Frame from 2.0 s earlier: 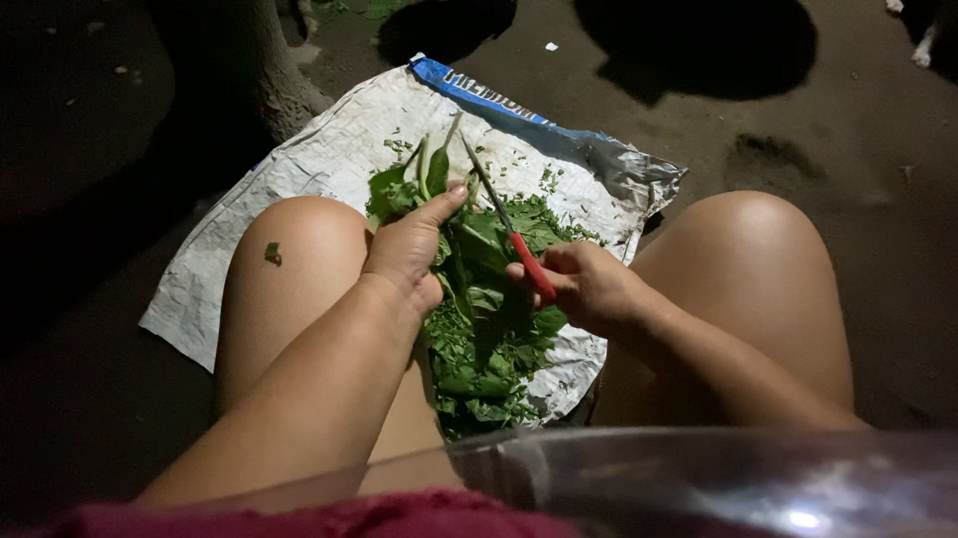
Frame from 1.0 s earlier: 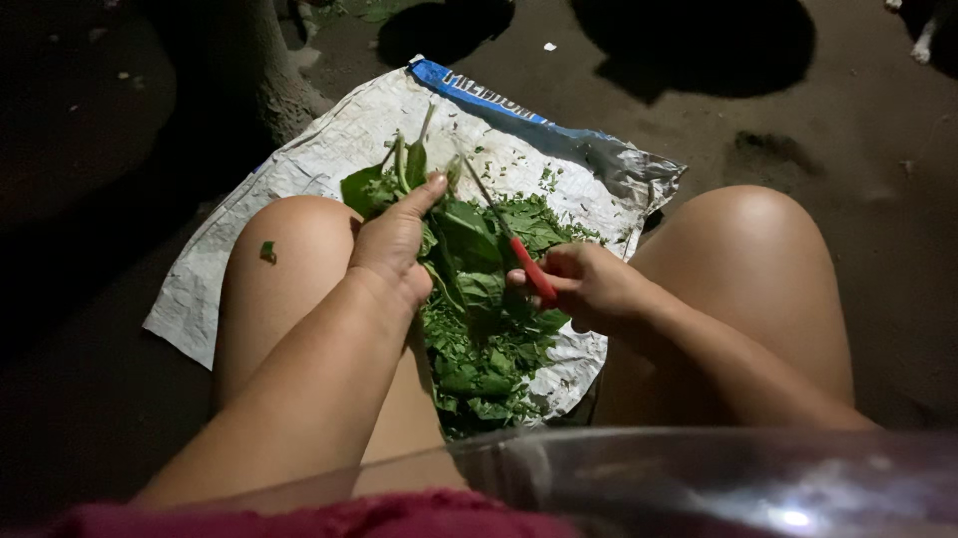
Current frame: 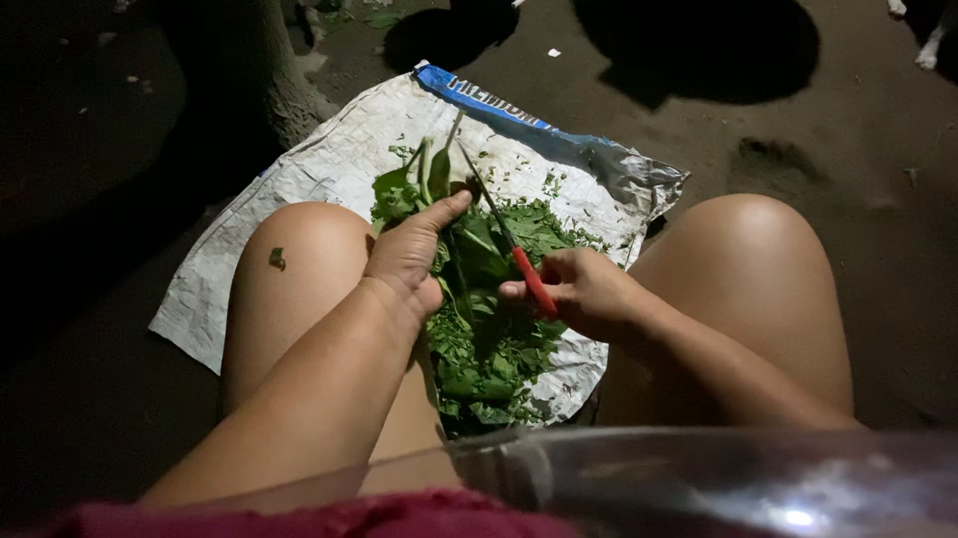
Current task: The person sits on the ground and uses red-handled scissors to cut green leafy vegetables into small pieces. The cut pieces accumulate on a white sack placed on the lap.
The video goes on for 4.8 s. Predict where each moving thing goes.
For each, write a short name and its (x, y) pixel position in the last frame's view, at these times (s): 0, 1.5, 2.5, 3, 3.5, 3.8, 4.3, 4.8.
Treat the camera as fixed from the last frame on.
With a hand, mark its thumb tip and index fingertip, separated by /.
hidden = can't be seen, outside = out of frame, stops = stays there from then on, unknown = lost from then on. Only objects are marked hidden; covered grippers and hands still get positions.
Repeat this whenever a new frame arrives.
red-handled scissors: (515, 248) (518, 239) (516, 245) (515, 250) (516, 249) (515, 251) (546, 233) (522, 255)
left hand: (463, 192)/(471, 197) (470, 197)/(471, 193) (480, 210)/(482, 213) (462, 204)/(464, 202) (479, 213)/(478, 206) (474, 206)/(476, 210) (455, 190)/(457, 185) (462, 193)/(459, 185)
right hand: (507, 294)/(536, 304) (510, 281)/(544, 297) (508, 286)/(540, 301) (517, 303)/(548, 312) (512, 293)/(544, 304) (517, 298)/(553, 313) (532, 275)/(565, 288) (516, 304)/(549, 307)

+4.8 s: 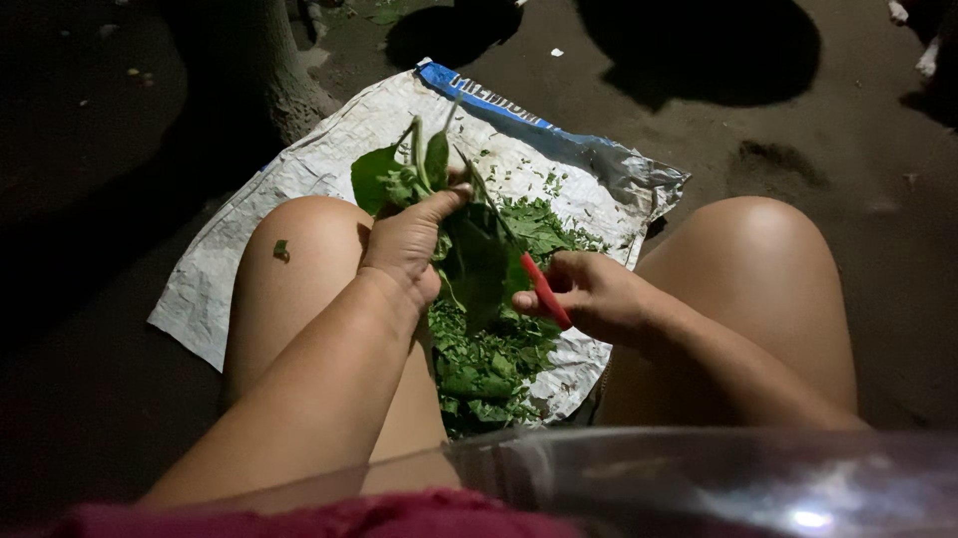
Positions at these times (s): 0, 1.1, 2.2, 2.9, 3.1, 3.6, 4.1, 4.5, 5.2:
red-handled scissors: (524, 253) (582, 182) (536, 220) (520, 245) (517, 242) (521, 246) (505, 174) (541, 167) (537, 173)
bunch of leafy greens: (446, 217) (440, 185) (463, 217) (456, 220) (456, 223) (455, 222) (489, 239) (522, 227) (521, 236)
left hand: (465, 190)/(462, 181) (429, 181)/(421, 177) (462, 179)/(478, 187) (475, 180)/(466, 206) (472, 184)/(467, 206) (474, 190)/(475, 201) (498, 187)/(517, 220) (398, 206)/(375, 219) (400, 194)/(371, 205)
right hand: (517, 301)/(550, 305) (586, 215)/(572, 242) (534, 259)/(533, 267) (515, 293)/(550, 300) (510, 291)/(544, 301) (513, 291)/(545, 296) (501, 244)/(499, 208) (515, 239)/(511, 206) (516, 248)/(510, 211)

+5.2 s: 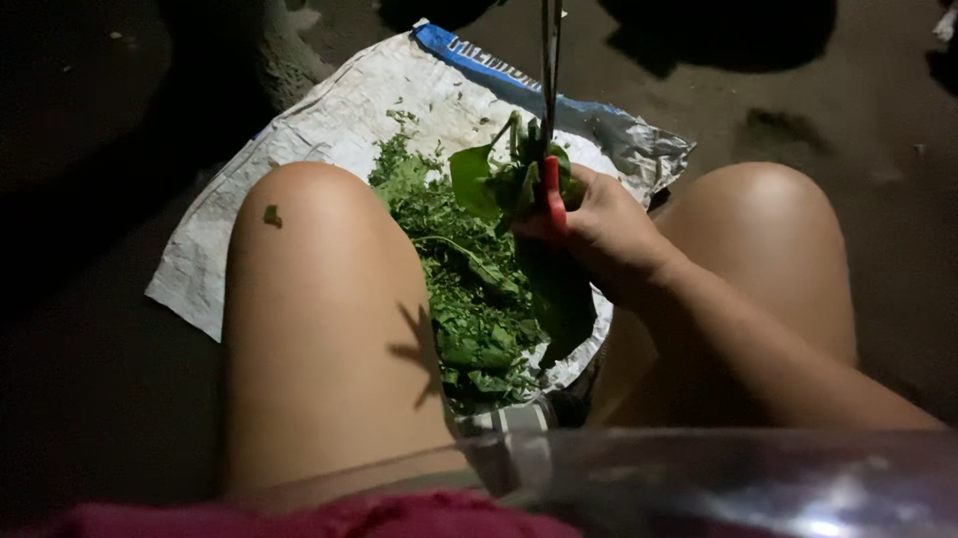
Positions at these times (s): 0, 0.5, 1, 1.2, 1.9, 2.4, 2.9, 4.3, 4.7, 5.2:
red-handled scissors: (549, 146) (552, 150) (557, 139) (548, 157) (552, 215) (552, 123) (563, 104) (608, 49) (612, 50) (554, 199)
bunch of leafy greens: (530, 212) (526, 208) (513, 208) (516, 222) (464, 193) (487, 213) (494, 229) (485, 214) (474, 203) (439, 156)
left hand: (406, 166)/(374, 178) (435, 161)/(408, 179) (522, 193)/(545, 228) (531, 191)/(540, 209) (459, 131)/(479, 145) (512, 205)/(503, 210) (529, 197)/(529, 210) (500, 178)/(509, 178) (492, 173)/(493, 173) (447, 126)/(458, 133)
right hand: (525, 225)/(519, 187) (525, 222)/(520, 191) (530, 213)/(523, 191) (527, 219)/(526, 184) (551, 262)/(575, 269) (538, 191)/(551, 161) (543, 173)/(550, 157) (573, 110)/(590, 98) (573, 111)/(597, 98) (557, 241)/(554, 253)

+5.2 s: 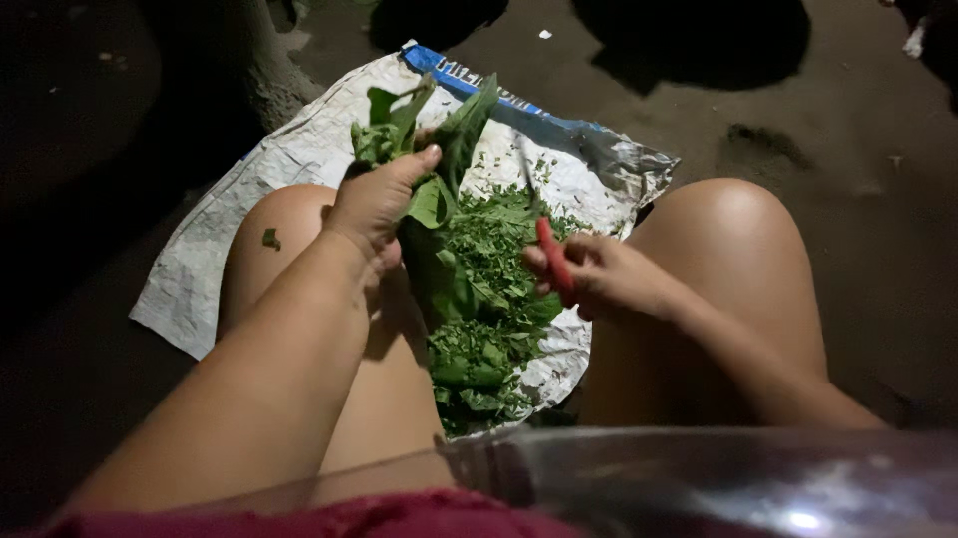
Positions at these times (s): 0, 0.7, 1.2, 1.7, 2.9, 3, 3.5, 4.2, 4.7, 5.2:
red-handled scissors: (540, 218) (531, 210) (530, 202) (532, 207) (535, 194) (536, 193) (527, 215) stops
bunch of leafy greens: (427, 179) (441, 204) (448, 209) (440, 194) (456, 208) (455, 207) (450, 205) (449, 202) (438, 200) (439, 202)
left hand: (434, 151)/(445, 157) (456, 177)/(465, 172) (461, 185)/(467, 182) (448, 172)/(458, 182) (469, 188)/(478, 193) (466, 187)/(474, 192) (453, 182)/(463, 191) (458, 180)/(466, 184) (451, 176)/(462, 167) (450, 174)/(459, 169)
right hand: (544, 259)/(542, 271) (530, 259)/(532, 264) (538, 246)/(532, 253) (539, 253)/(536, 262) (536, 236)/(537, 251) (538, 236)/(540, 249) (526, 259)/(543, 267) (523, 263)/(545, 269) (540, 253)/(542, 260) (525, 260)/(546, 270)

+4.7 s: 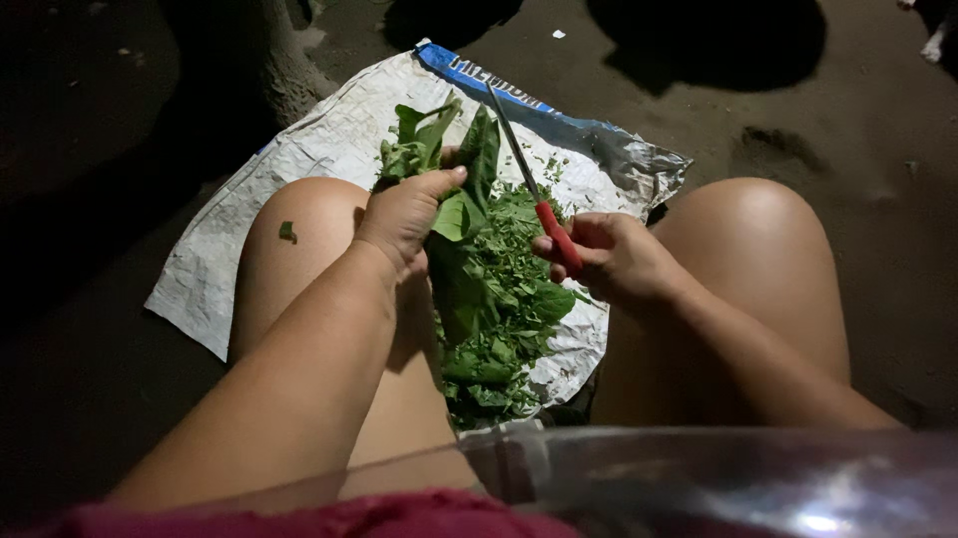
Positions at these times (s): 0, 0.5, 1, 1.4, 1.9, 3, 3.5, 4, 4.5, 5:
red-handled scissors: (540, 203) (535, 207) (537, 222) (538, 208) (534, 219) (553, 201) (534, 205) (529, 222) (541, 210) (543, 220)
left hand: (461, 167)/(472, 158) (459, 166)/(469, 160) (452, 157)/(453, 142) (465, 163)/(467, 148) (456, 154)/(456, 141) (451, 161)/(452, 171) (470, 167)/(474, 181) (459, 156)/(463, 158) (457, 150)/(459, 151) (466, 155)/(467, 146)
right hand: (550, 247)/(552, 253) (535, 253)/(556, 264) (540, 268)/(552, 272) (540, 254)/(553, 264) (538, 266)/(554, 273) (558, 248)/(567, 257) (534, 251)/(553, 264) (531, 270)/(551, 275) (551, 256)/(562, 268) (546, 271)/(569, 275)

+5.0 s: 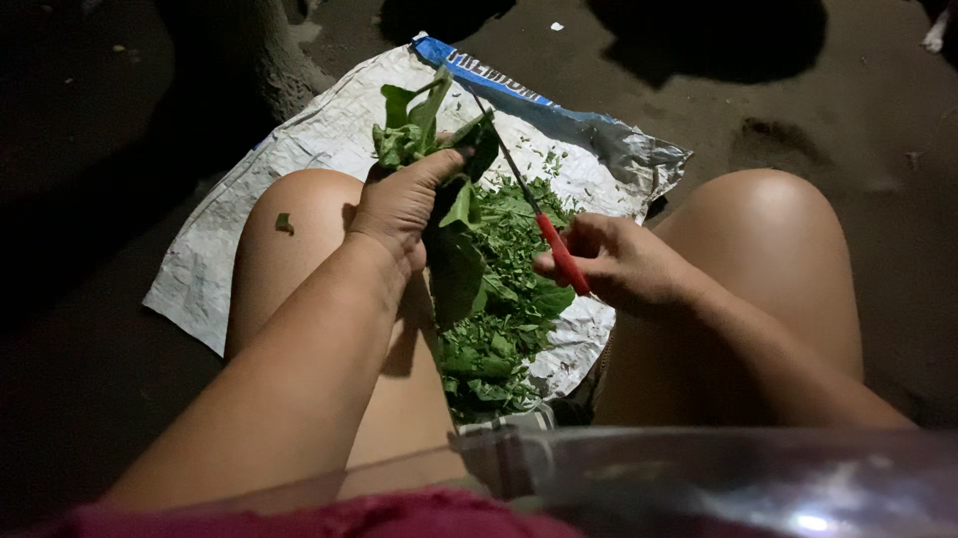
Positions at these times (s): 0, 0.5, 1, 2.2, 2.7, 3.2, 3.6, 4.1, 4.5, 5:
bunch of leafy greens: (443, 176) (435, 177) (449, 186) (438, 179) (442, 178) (444, 178) (447, 184) (442, 184) (460, 189) (447, 185)
left hand: (462, 149)/(464, 140) (453, 146)/(449, 133) (468, 160)/(465, 165) (454, 143)/(463, 150) (457, 143)/(466, 149) (459, 142)/(463, 150) (463, 153)/(467, 157) (463, 153)/(465, 153) (476, 161)/(474, 173) (459, 153)/(462, 160)
right hand: (544, 267)/(568, 270) (551, 280)/(561, 282) (556, 261)/(573, 273) (544, 266)/(548, 273) (548, 251)/(561, 264) (550, 253)/(561, 262) (540, 266)/(555, 272) (551, 280)/(562, 277) (554, 255)/(569, 266) (553, 255)/(564, 263)

